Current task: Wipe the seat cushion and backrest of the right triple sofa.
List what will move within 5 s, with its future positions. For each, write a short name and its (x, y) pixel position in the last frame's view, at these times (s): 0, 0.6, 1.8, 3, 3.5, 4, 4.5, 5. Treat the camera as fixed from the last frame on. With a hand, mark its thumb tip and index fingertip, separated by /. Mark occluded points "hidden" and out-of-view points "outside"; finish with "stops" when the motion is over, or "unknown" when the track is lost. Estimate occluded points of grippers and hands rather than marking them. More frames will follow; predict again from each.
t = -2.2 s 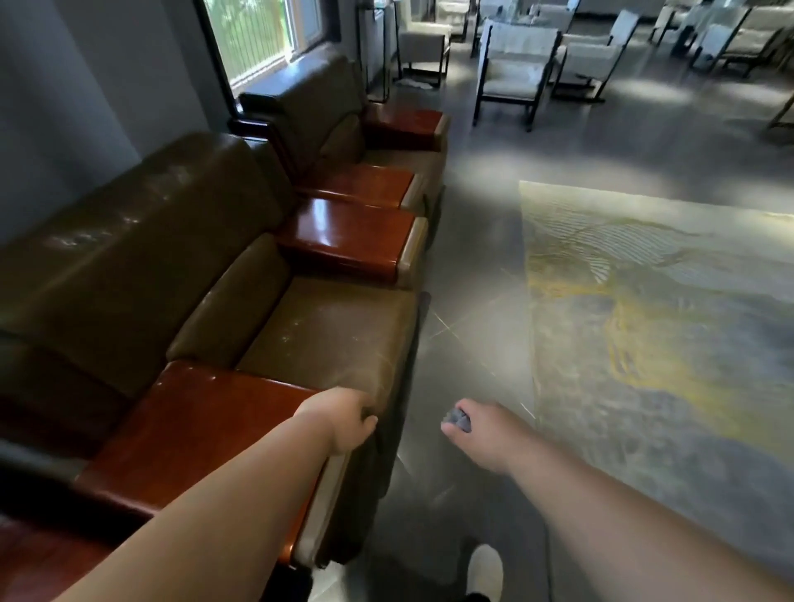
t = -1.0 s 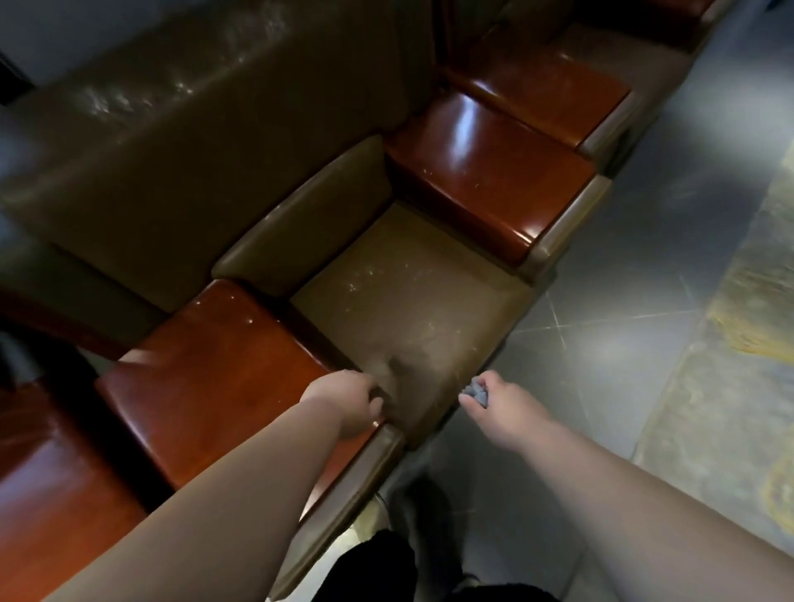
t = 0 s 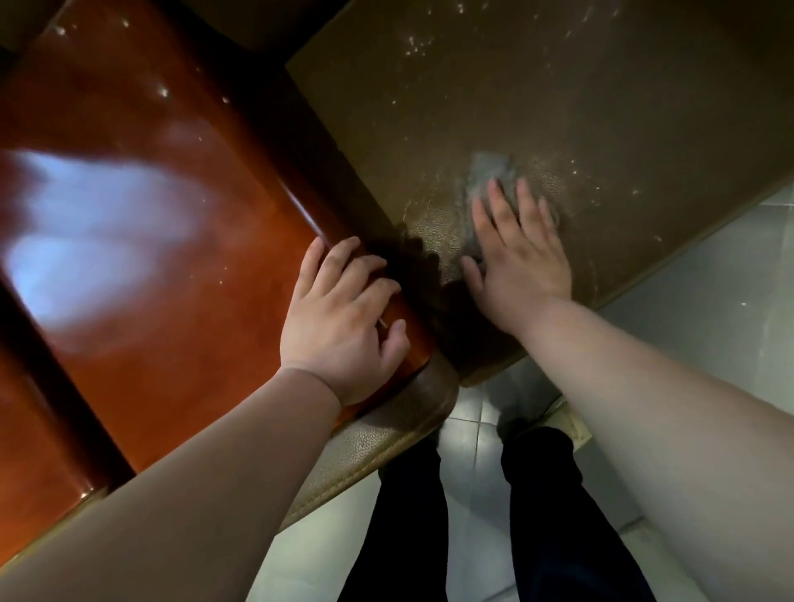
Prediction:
small gray cleaning cloth: (493, 199) (427, 262) (351, 200) (308, 117) (292, 126) (324, 111) (357, 44) (390, 10)
left hand: (401, 316)/(394, 289) (396, 309)/(386, 271) (252, 147)/(206, 99) (255, 151)/(207, 111) stops
right hand: (469, 255)/(484, 194) (447, 311)/(419, 274) (367, 251)/(340, 216) (322, 155)/(295, 112) (311, 166)/(287, 143) (338, 134)/(308, 101) (359, 78)/(352, 30) (373, 56)/(386, 5)

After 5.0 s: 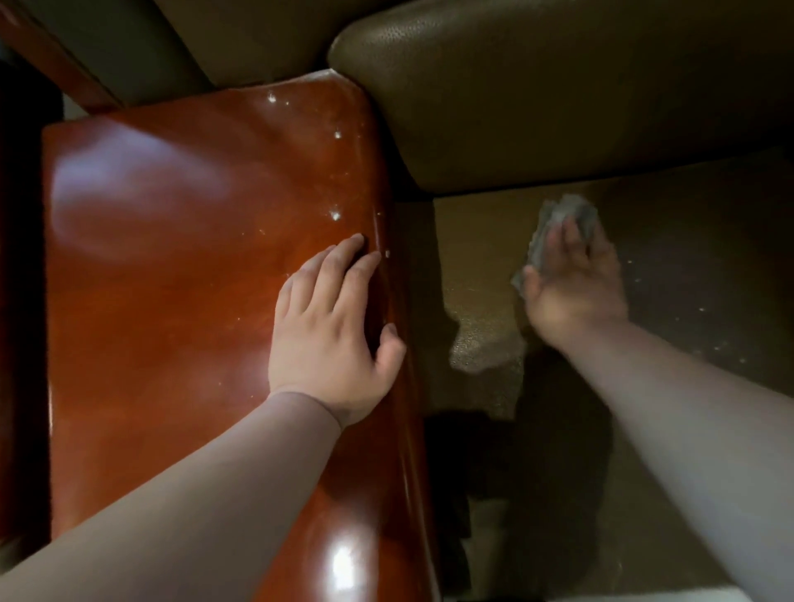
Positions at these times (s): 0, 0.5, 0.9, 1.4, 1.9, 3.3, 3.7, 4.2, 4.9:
small gray cleaning cloth: (561, 233) (545, 285) (674, 231) (649, 190) (581, 202) (790, 166) outside outside (764, 332)
left hand: (389, 324)/(368, 253) (391, 325)/(368, 255) (434, 327)/(432, 274) (529, 224)/(488, 193) (520, 229)/(487, 204) (634, 223)/(600, 185) (630, 225)/(597, 186) (647, 248)/(627, 200) (604, 333)/(602, 280)
right hand: (526, 261)/(556, 221) (504, 328)/(536, 273) (621, 252)/(656, 219) (626, 205)/(631, 176) (565, 227)/(560, 186) (762, 187)/outside (763, 182)/outside (750, 268)/(781, 236) (728, 365)/(755, 319)

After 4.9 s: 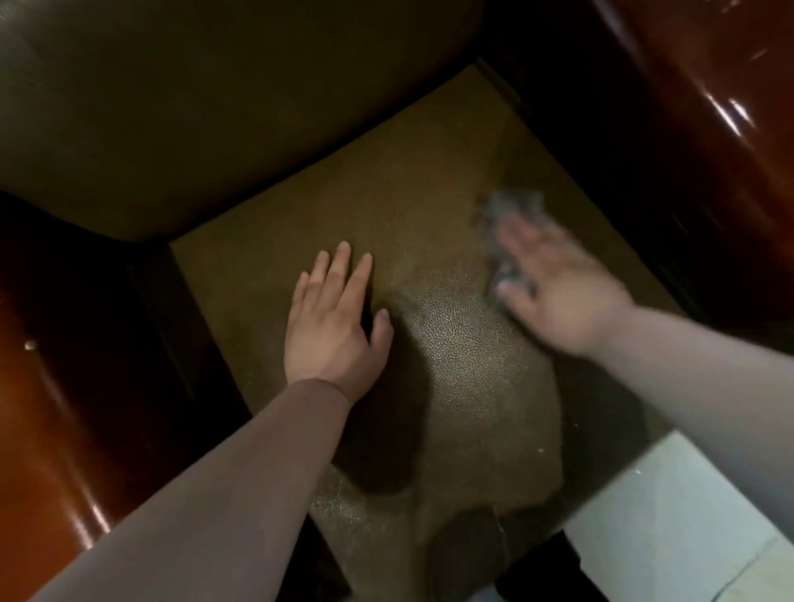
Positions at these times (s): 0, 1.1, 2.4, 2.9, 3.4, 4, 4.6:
small gray cleaning cloth: (512, 236) (592, 279) (617, 407) (579, 437) (610, 431) (681, 332) (457, 323)
left hand: (381, 304)/(361, 252) (509, 332)/(489, 267) (488, 364)/(487, 300) (490, 370)/(485, 306) (584, 362)/(590, 300) (579, 358)/(578, 300) (389, 398)/(361, 330)
right hand: (497, 280)/(507, 227) (564, 328)/(581, 269) (552, 438)/(595, 391) (528, 490)/(561, 429) (573, 478)/(607, 404) (645, 355)/(679, 315) (443, 389)/(452, 324)

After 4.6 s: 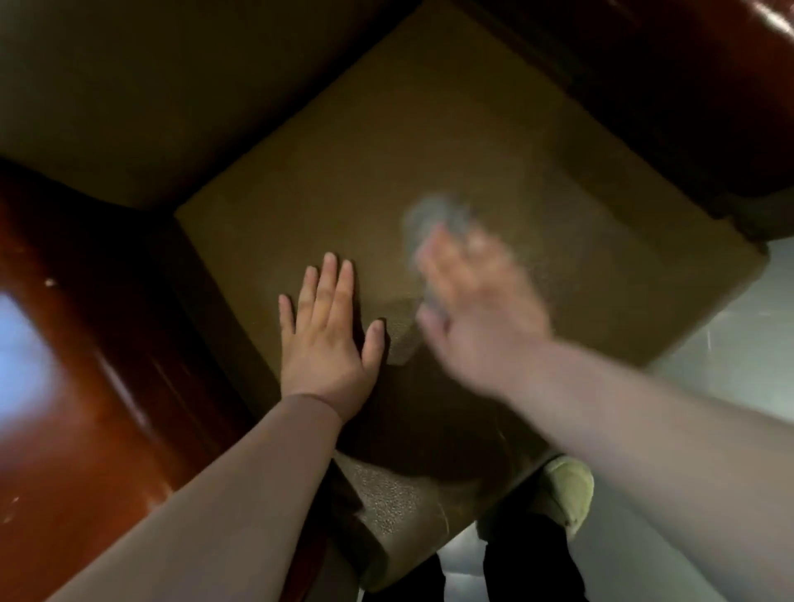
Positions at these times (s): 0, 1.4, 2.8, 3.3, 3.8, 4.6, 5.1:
small gray cleaning cloth: (438, 238) (355, 530) hidden hidden hidden hidden hidden
left hand: (379, 319)/(347, 259) outside/(252, 521) unknown
right hand: (429, 303)/(436, 243) (418, 586)/(365, 554) unknown

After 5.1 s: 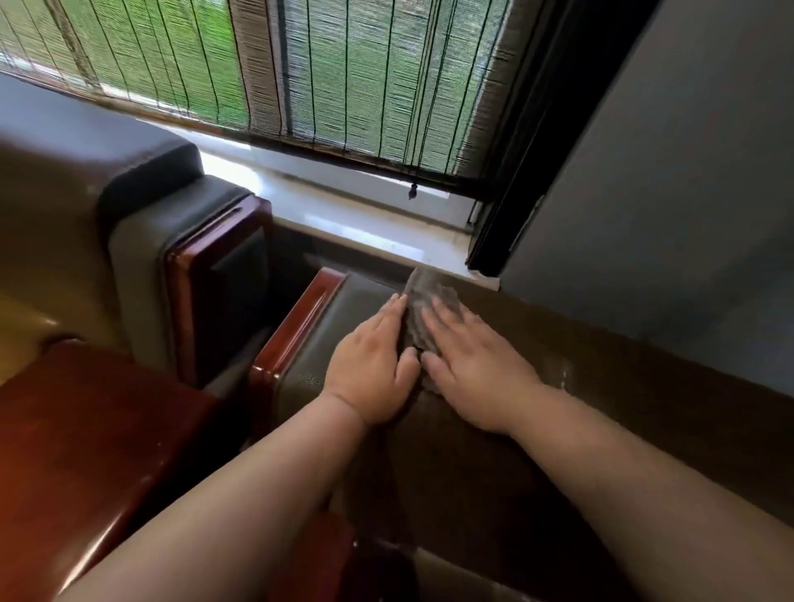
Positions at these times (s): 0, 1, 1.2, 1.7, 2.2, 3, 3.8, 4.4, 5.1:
small gray cleaning cloth: (433, 320) (424, 280) (407, 364) (443, 335) (480, 329) (509, 399) (545, 410) (621, 414) (634, 350)
left hand: (413, 348)/(404, 298) (373, 343)/(381, 318) (376, 343)/(379, 315) (378, 343)/(382, 314) (465, 319)/(456, 285) (469, 331)/(455, 288) (474, 332)/(458, 290) (480, 341)/(461, 299) (583, 375)/(568, 328)
right hand: (424, 348)/(427, 304) (394, 297)/(413, 266) (379, 412)/(398, 341) (426, 357)/(442, 311) (460, 367)/(470, 312) (492, 425)/(504, 361) (520, 439)/(541, 376) (620, 438)/(623, 387) (621, 359)/(621, 328)

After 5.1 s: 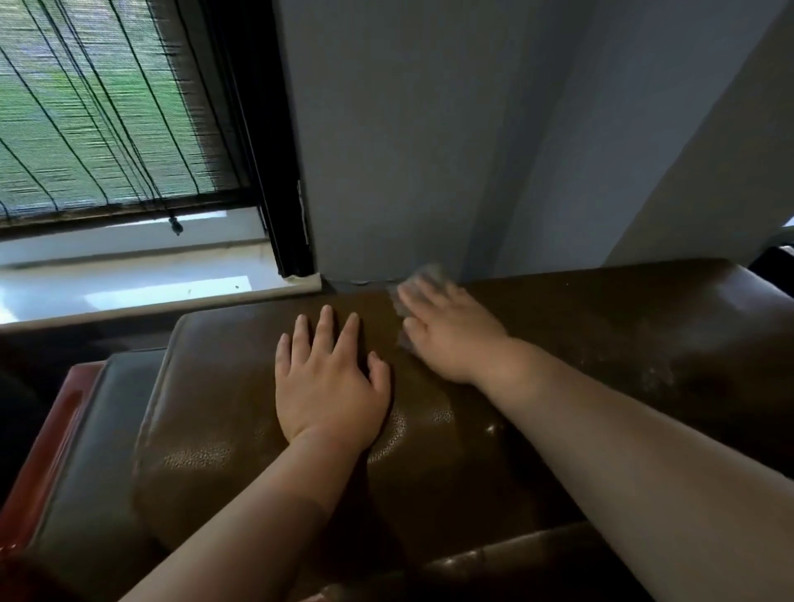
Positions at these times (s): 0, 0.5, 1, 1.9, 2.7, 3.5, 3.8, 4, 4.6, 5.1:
small gray cleaning cloth: (419, 298) (420, 359) (459, 378) (508, 382) (577, 350) (522, 292) (665, 295) (583, 361) (773, 341) outside
left hand: (375, 348)/(353, 307) (375, 352)/(351, 314) (372, 354)/(349, 318) (386, 354)/(360, 317) (546, 357)/(516, 327) (539, 358)/(502, 317) (544, 358)/(511, 325) (546, 359)/(512, 329) (721, 356)/(681, 309) (686, 373)/(655, 325)
right hand: (408, 313)/(406, 281) (419, 385)/(411, 334) (463, 413)/(453, 361) (517, 416)/(499, 361) (583, 377)/(559, 335) (528, 319)/(506, 285) (651, 302)/(646, 277) (597, 398)/(573, 349) (767, 351)/(772, 319) outside

